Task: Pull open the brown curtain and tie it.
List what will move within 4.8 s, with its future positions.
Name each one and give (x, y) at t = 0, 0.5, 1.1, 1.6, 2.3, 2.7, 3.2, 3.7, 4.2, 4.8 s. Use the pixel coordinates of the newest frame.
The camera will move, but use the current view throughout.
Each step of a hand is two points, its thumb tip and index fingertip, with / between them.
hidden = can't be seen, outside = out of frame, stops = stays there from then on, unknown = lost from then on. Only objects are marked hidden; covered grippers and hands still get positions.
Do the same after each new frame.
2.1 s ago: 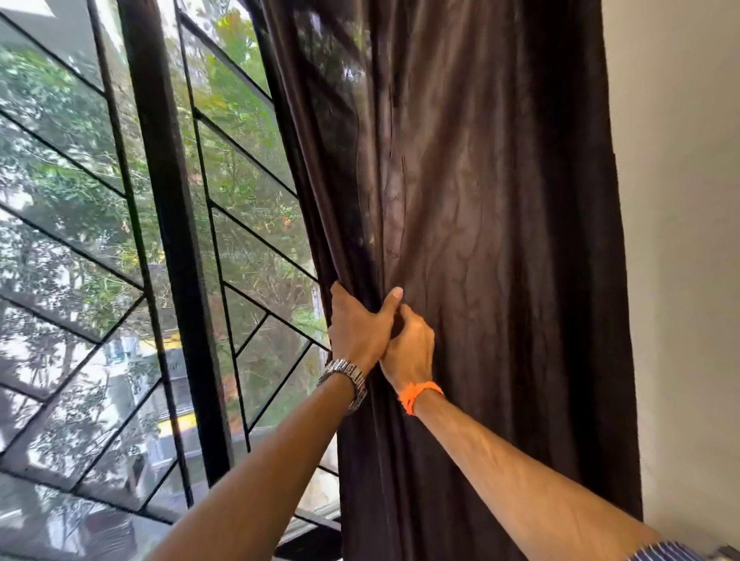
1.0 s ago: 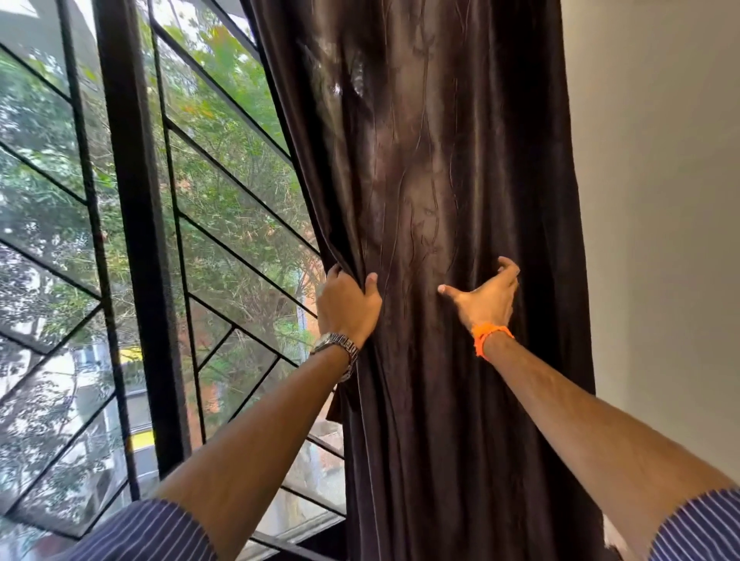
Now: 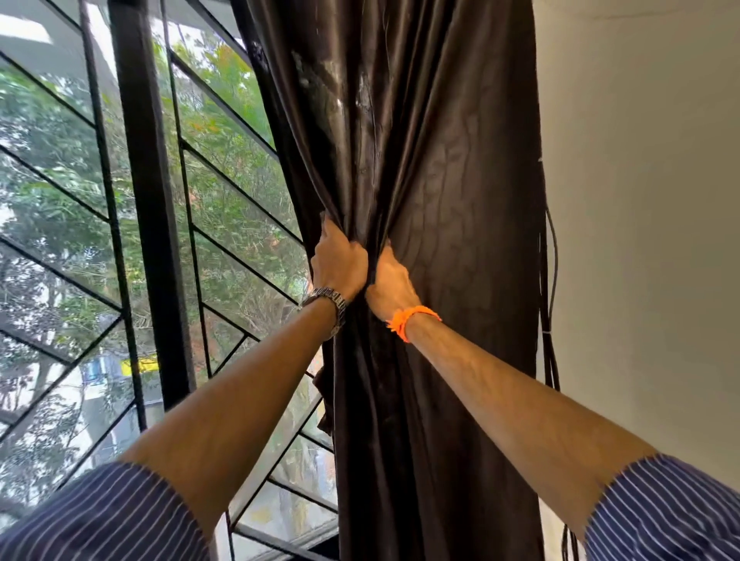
dark brown curtain: (422, 278) (422, 262) (391, 264) (329, 261) (247, 261) (320, 270) (363, 275) (365, 286) (370, 310) (375, 310)
left hand: (349, 245)/(333, 215) (382, 224)/(354, 217) (309, 231)/(308, 230) (226, 219)/(221, 216) (180, 233)/(176, 229) (299, 260)/(292, 250) (373, 257)/(365, 273) (353, 293)/(347, 294) (356, 314)/(346, 309) (357, 319)/(363, 321)
right hand: (373, 287)/(386, 237) (357, 296)/(366, 294) (402, 263)/(425, 259) (350, 252)/(424, 248) (264, 247)/(317, 249) (344, 271)/(351, 267) (351, 327)/(354, 291) (394, 313)/(437, 298) (375, 333)/(386, 327) (389, 348)/(386, 346)

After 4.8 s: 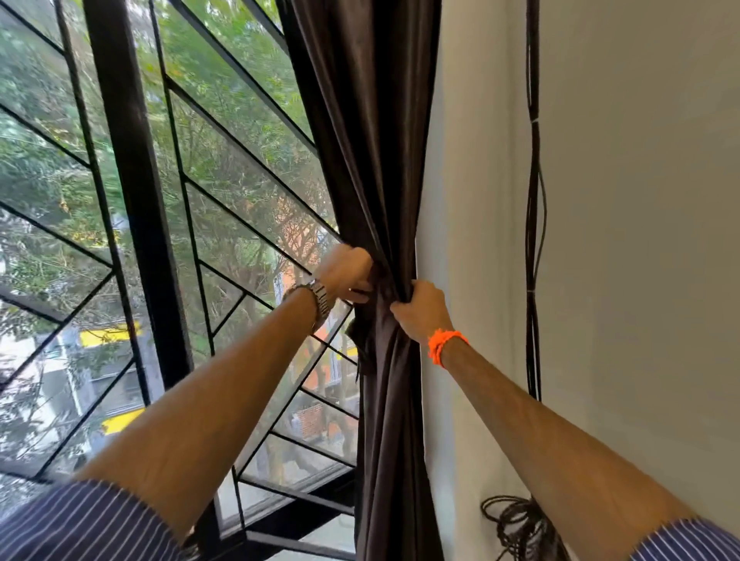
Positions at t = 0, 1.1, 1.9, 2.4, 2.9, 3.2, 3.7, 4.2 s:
dark brown curtain: (384, 266) (372, 278) (362, 275) (372, 272) (375, 273) (378, 275) (387, 270) (387, 264)
brown fabric curtain tie: (357, 333) (337, 346) (348, 328) (361, 328) (364, 338) (373, 343) (386, 334) (399, 320)
left hand: (367, 275)/(374, 276) (324, 342)/(321, 343) (347, 327)/(345, 333) (354, 322)/(356, 287) (355, 338)/(362, 344) (370, 340)/(370, 354) (368, 333)/(367, 338) (398, 331)/(403, 301)
right hand: (397, 303)/(393, 301) (396, 307)/(396, 311) (362, 332)/(356, 325) (371, 334)/(363, 311) (371, 312)/(392, 325) (379, 310)/(401, 322) (399, 323)/(409, 326) (413, 327)/(403, 324)

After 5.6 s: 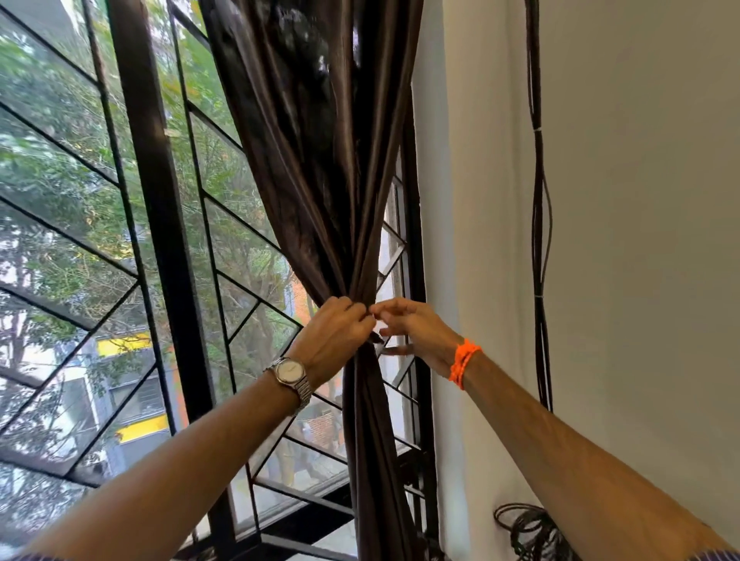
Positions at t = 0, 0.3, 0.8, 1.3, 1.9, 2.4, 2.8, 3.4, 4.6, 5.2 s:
dark brown curtain: (345, 266) (345, 271) (356, 270) (375, 270) (377, 275) (373, 277) (373, 276) (374, 270) (351, 181) (352, 158)
brown fabric curtain tie: (371, 330) (361, 332) (376, 338) (395, 326) (390, 328) (392, 330) (383, 329) (383, 330) (388, 316) (388, 316)
left hand: (357, 334)/(358, 334) (352, 328)/(352, 318) (371, 345)/(363, 338) (397, 340)/(382, 347) (386, 337)/(385, 324) (382, 321)/(383, 323) (373, 322)/(378, 332) (361, 325)/(362, 323) outside (300, 12)/outside
right hand: (378, 319)/(369, 315) (363, 345)/(369, 335) (382, 340)/(385, 333) (396, 316)/(390, 314) (388, 319)/(399, 305) (398, 347)/(392, 321) (383, 331)/(387, 322) (398, 338)/(406, 338) (310, 95)/(302, 54) (393, 21)/outside

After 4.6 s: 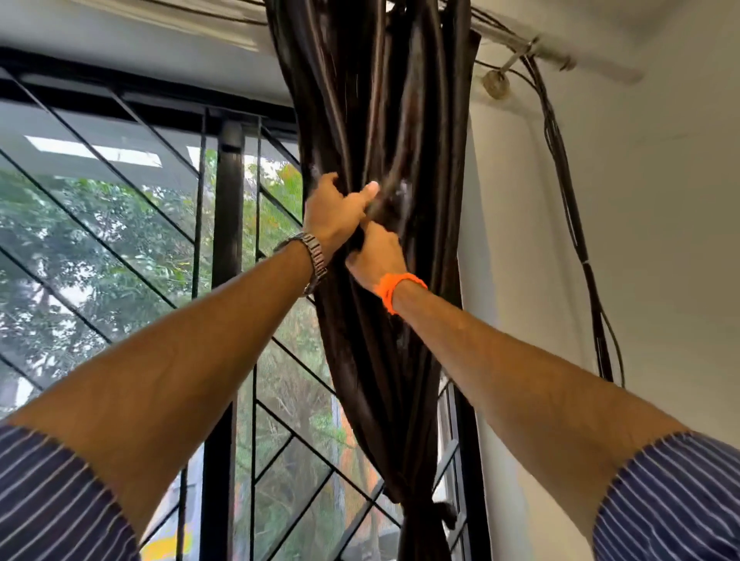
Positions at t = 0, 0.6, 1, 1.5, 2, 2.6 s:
dark brown curtain: (387, 324) (389, 303) (391, 271) (364, 271) (339, 275) (327, 263)
left hand: (374, 182)/(338, 176) (349, 195)/(341, 182) (355, 203)/(364, 140) (321, 192)/(320, 157) (288, 177)/(274, 95) (294, 172)/(305, 124)
right hand: (353, 253)/(348, 222) (426, 196)/(446, 167) (432, 160)/(440, 155) (296, 136)/(301, 130) (343, 143)/(356, 133) (324, 164)/(325, 149)

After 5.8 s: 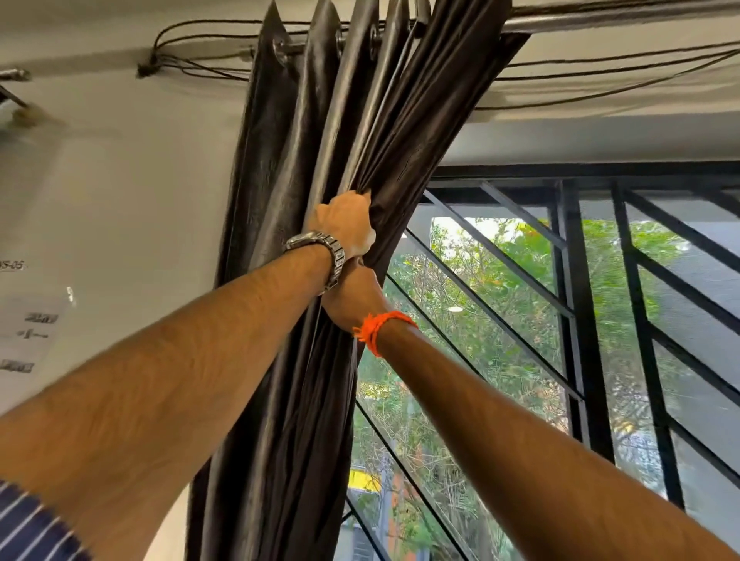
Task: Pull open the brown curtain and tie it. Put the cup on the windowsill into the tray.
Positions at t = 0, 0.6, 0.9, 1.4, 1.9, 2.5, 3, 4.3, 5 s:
dark brown curtain: (345, 335) (356, 363) (392, 367) (486, 407) hidden hidden hidden hidden hidden
left hand: (364, 222)/(368, 191) (383, 243)/(393, 203) (397, 255)/(405, 212) (493, 287)/(512, 217) (661, 405)/(649, 324) outside outside unknown
right hand: (319, 273)/(343, 244) (341, 307)/(365, 280) (362, 331)/(391, 298) (485, 370)/(487, 329) (696, 435)/(668, 360) outside outside unknown

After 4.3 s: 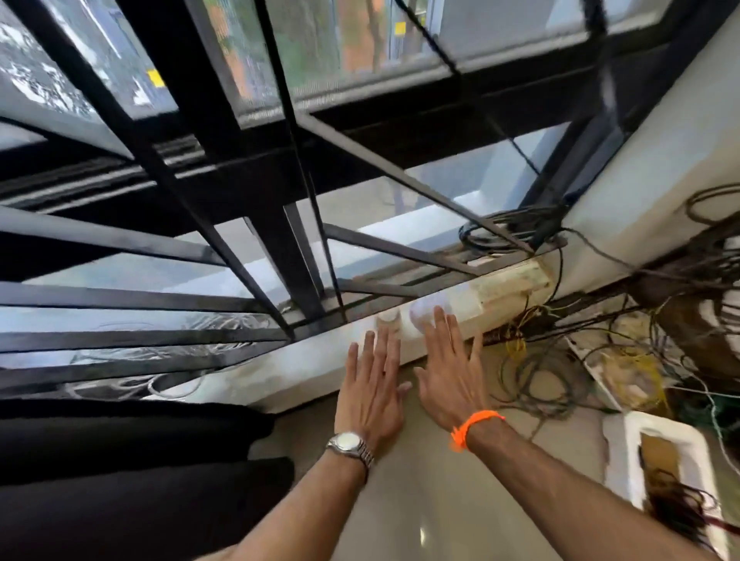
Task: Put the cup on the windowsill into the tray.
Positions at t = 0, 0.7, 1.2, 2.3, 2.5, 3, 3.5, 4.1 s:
small white paper cup: (388, 320) (388, 320) (388, 319) (398, 349) (403, 361) (427, 384) (516, 433) outside
left hand: (405, 380)/(392, 336) (399, 369)/(382, 335) (378, 340)/(371, 316) (392, 366)/(380, 335) (397, 386)/(384, 347) (433, 390)/(413, 362) (538, 512)/(510, 403) outside
right hand: (423, 369)/(425, 315) (410, 358)/(412, 322) (386, 330)/(401, 307) (388, 364)/(395, 338) (390, 378)/(399, 352) (432, 353)/(432, 357) (527, 381)/(508, 428) outside

